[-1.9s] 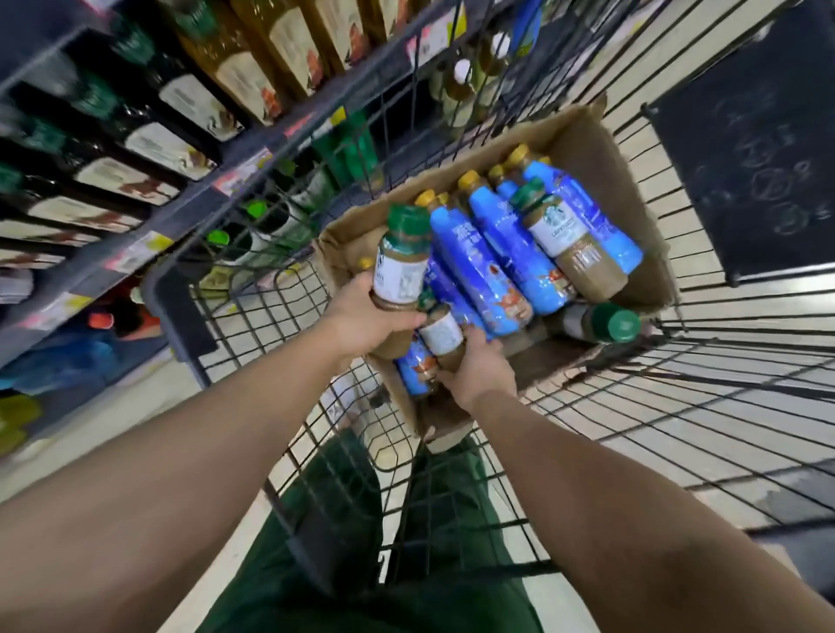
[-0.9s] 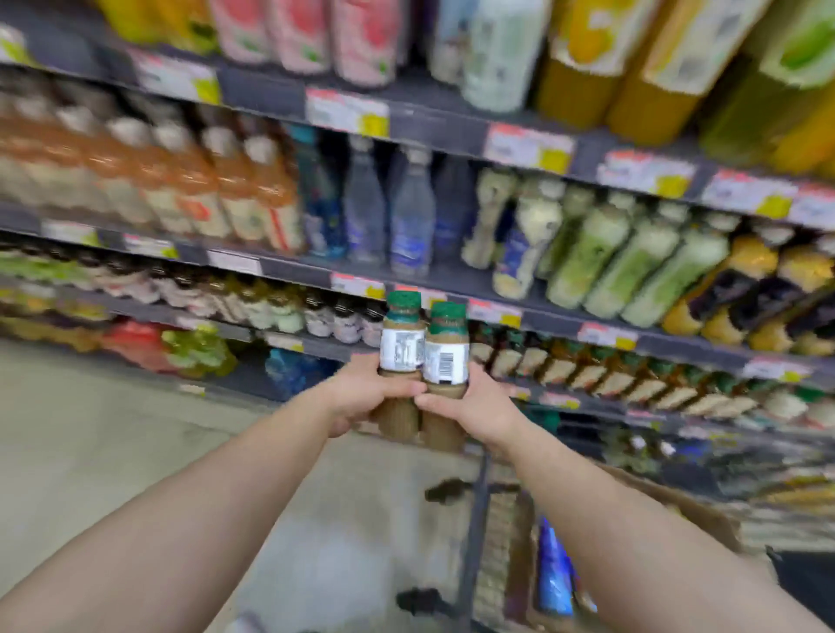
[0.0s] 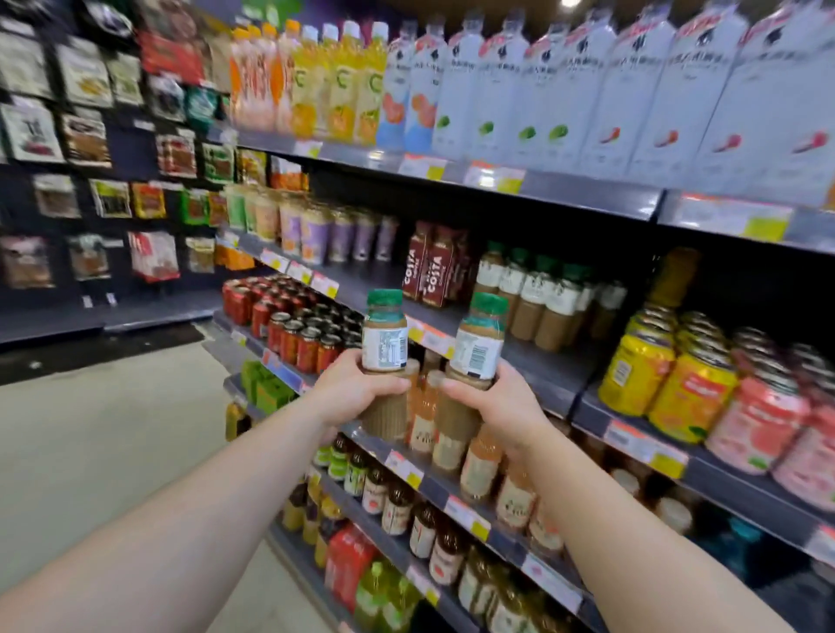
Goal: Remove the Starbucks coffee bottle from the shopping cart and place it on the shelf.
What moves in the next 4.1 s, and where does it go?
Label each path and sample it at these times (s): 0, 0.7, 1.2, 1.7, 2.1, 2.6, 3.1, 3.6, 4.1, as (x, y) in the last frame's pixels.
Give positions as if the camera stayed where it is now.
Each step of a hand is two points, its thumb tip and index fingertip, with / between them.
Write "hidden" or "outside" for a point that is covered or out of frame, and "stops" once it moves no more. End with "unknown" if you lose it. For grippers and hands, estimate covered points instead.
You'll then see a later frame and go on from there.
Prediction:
Starbucks coffee bottle with green cap: (385, 363) (410, 265) (408, 261) (410, 260) (425, 262) (489, 288) (488, 287) (487, 285) (484, 281)
Starbucks coffee bottle with green cap: (471, 365) (483, 295) (476, 292) (477, 289) (473, 284) (469, 279) (476, 287) (474, 284) (462, 272)
left hand: (415, 382)/(386, 357) (428, 285)/(416, 269) (423, 284)/(424, 269) (426, 282)/(429, 267) (443, 289)/(443, 268) (472, 293)/(461, 274) (470, 315)/(463, 296) (471, 314)/(463, 297) (484, 316)/(481, 282)
right hand: (439, 385)/(457, 355) (466, 303)/(490, 287) (457, 314)/(486, 306) (452, 303)/(490, 304) (464, 304)/(485, 292) (481, 317)/(500, 308) (474, 314)/(511, 310) (477, 313)/(509, 308) (503, 328)/(540, 317)

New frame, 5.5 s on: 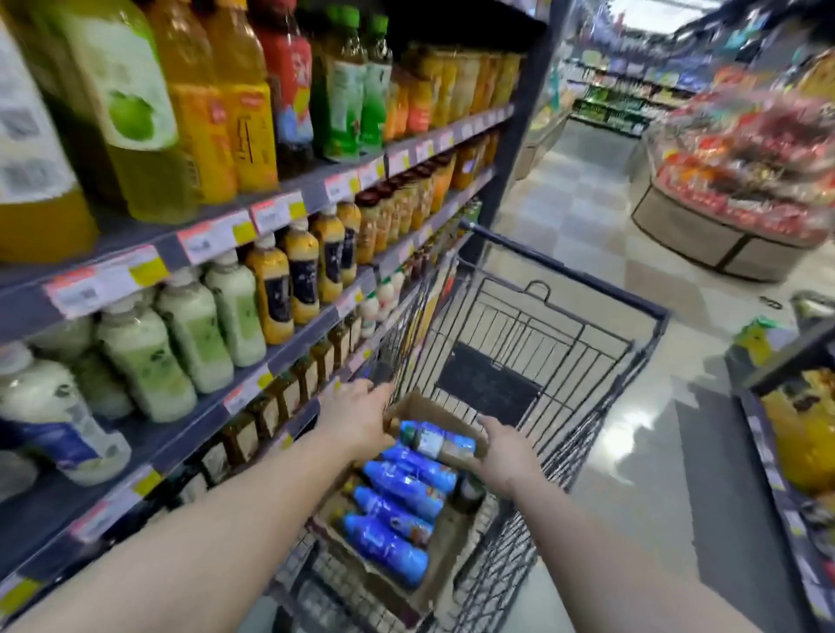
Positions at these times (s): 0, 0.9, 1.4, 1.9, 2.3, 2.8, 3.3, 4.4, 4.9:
Starbucks coffee bottle with green cap: (441, 448) (433, 444) (395, 477) (407, 495) (371, 516) outside hidden hidden hidden
Starbucks coffee bottle with green cap: (467, 493) (467, 493) (469, 487) (471, 480) (396, 488) outside hidden hidden hidden
left hand: (399, 437)/(391, 384) (422, 470)/(392, 456) (412, 466)/(402, 469) (424, 484)/(403, 488) (398, 499)/(374, 505) outside unknown
right hand: (464, 455)/(479, 420) (446, 462)/(448, 443) (427, 466)/(419, 453) (475, 483)/(460, 464) (378, 467)/(370, 464) outside unknown

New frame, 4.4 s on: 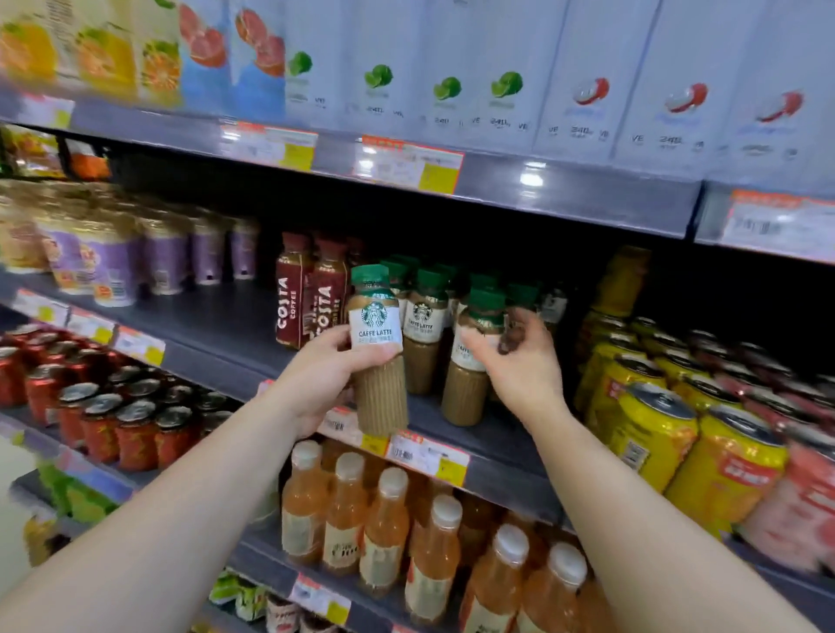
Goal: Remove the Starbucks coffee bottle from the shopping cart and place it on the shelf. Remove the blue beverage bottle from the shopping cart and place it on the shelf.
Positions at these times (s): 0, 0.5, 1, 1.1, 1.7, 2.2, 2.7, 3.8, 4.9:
Starbucks coffee bottle with green cap: (377, 348) (393, 353) (510, 356) (512, 365) (506, 360) stops
Starbucks coffee bottle with green cap: (472, 358) (464, 346) (455, 351) stops
left hand: (396, 351)/(391, 334) (408, 359)/(408, 334) (462, 386)/(451, 362) (453, 411)/(443, 385) (451, 445)/(444, 406) (541, 507)/(521, 451) unknown
right hand: (461, 328)/(503, 312) (455, 348)/(489, 357) (477, 401)/(510, 360) (477, 408)/(509, 372) (469, 397)/(512, 376) (558, 475)/(604, 418) unknown

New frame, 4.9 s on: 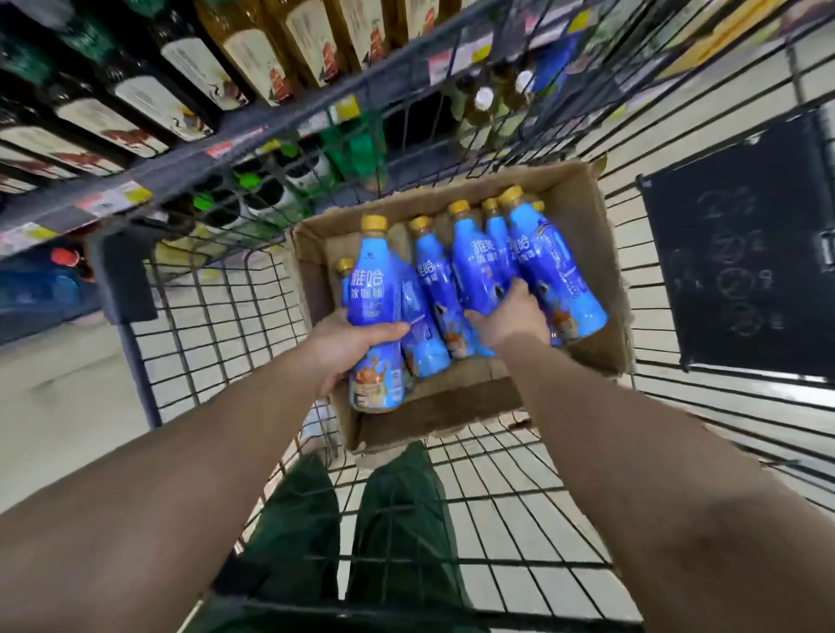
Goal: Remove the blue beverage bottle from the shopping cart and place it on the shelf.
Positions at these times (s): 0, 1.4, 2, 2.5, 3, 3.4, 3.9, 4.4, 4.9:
blue beverage bottle with gold cap: (374, 317) outside hidden hidden hidden hidden hidden hidden hidden

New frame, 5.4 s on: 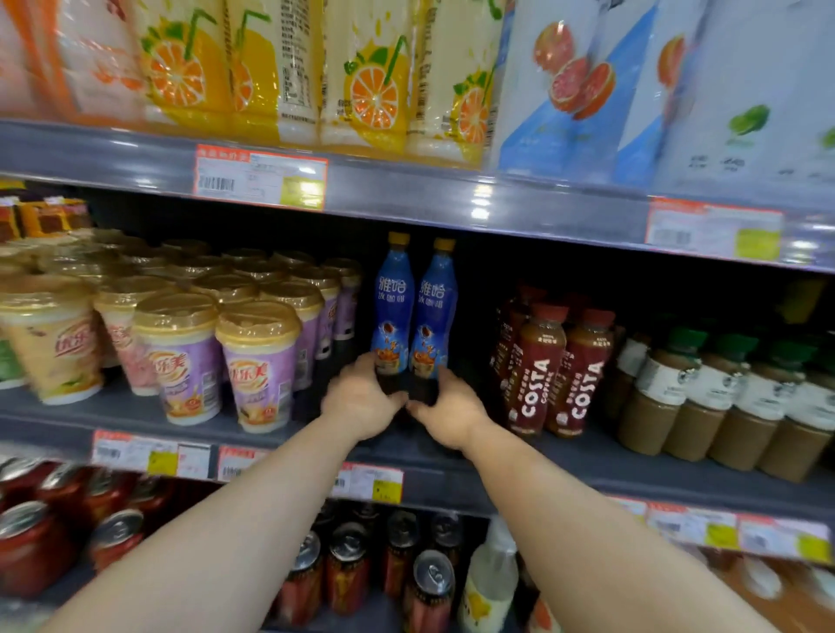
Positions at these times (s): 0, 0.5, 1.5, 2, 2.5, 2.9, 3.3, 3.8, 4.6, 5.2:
left hand: (410, 393)/(380, 361) outside outside outside outside outside outside outside outside outside
right hand: (406, 404)/(428, 371) outside unknown

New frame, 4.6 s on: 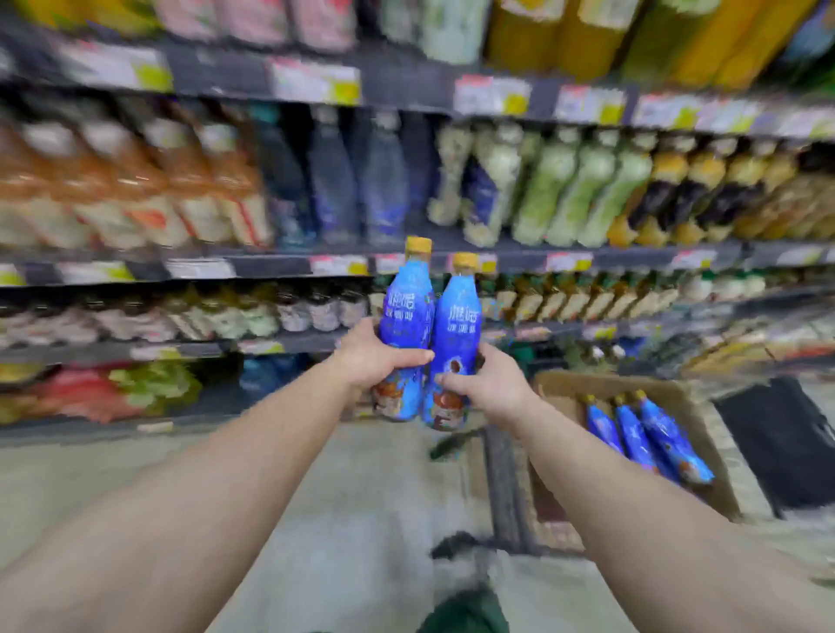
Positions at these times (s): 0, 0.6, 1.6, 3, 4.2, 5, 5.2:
blue beverage bottle with gold cap: (404, 330) outside outside outside outside outside outside
blue beverage bottle with gold cap: (454, 343) outside outside outside outside outside outside
left hand: (429, 365)/(421, 346) outside outside outside outside outside outside
right hand: (433, 386)/(448, 362) outside outside outside outside outside outside

